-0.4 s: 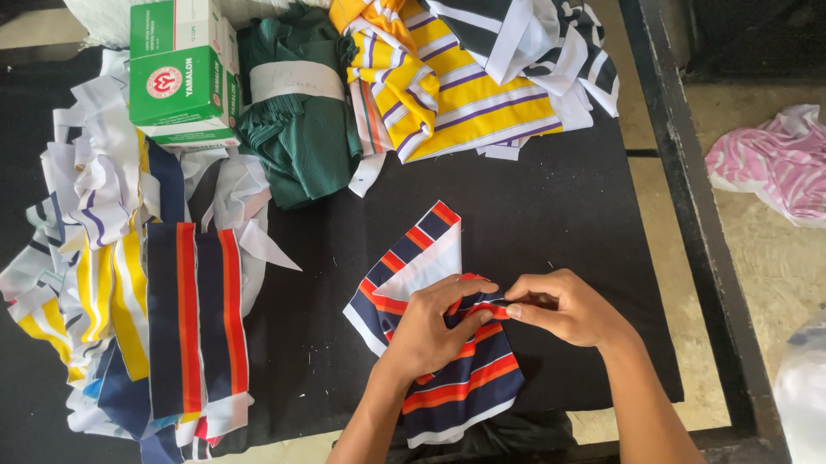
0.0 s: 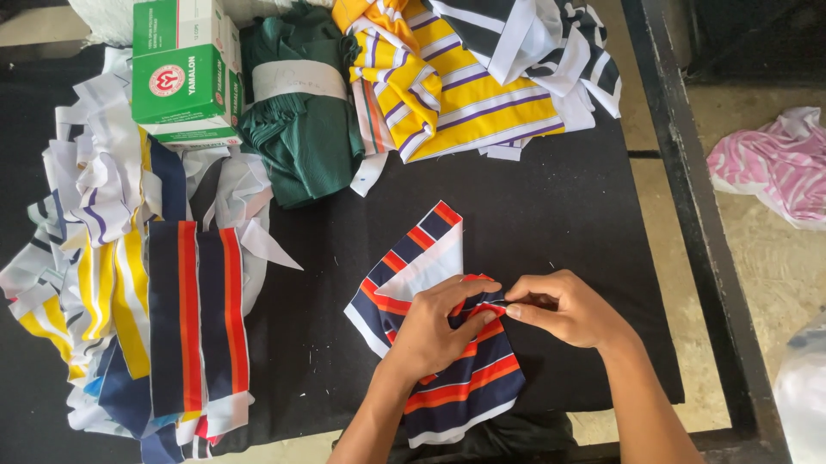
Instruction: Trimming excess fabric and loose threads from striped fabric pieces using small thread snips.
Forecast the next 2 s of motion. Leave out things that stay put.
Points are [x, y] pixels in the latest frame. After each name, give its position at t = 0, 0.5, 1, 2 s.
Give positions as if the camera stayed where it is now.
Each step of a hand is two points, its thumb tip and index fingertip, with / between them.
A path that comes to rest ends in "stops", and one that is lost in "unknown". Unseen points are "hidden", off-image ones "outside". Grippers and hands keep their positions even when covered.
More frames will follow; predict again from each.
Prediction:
left hand: [493, 314]/[498, 284] [495, 312]/[501, 284] [488, 307]/[495, 277] [479, 304]/[486, 281]

